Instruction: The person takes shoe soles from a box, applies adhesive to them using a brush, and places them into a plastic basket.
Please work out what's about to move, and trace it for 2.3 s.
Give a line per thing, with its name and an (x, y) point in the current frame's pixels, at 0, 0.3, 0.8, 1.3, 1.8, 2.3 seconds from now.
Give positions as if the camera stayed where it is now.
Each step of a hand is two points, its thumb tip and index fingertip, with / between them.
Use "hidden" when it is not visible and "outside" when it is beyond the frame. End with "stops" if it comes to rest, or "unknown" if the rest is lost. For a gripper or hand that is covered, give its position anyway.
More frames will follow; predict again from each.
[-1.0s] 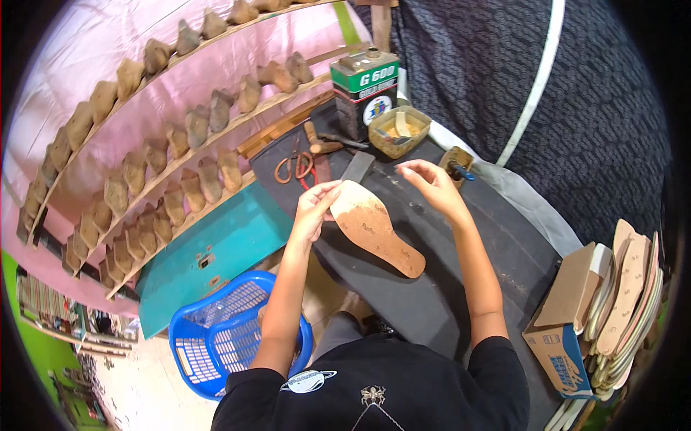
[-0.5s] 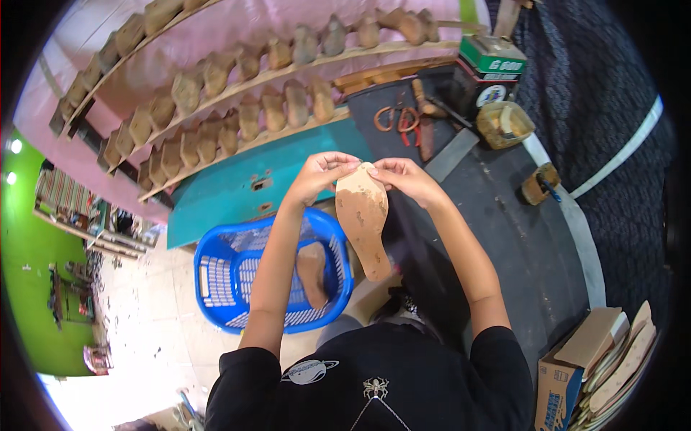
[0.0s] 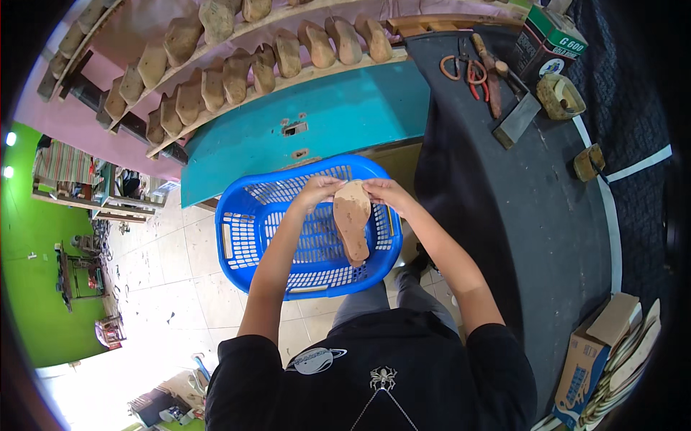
left hand: (342, 183)/(344, 185) (338, 203)/(339, 206) (340, 203)/(338, 204) (340, 203)/(337, 203) (368, 228)/(370, 220) (507, 321)/(517, 315)
right hand: (364, 187)/(359, 187) (372, 210)/(369, 209) (371, 222)/(368, 223) (364, 231)/(362, 229) (393, 253)/(393, 245) (502, 347)/(513, 339)

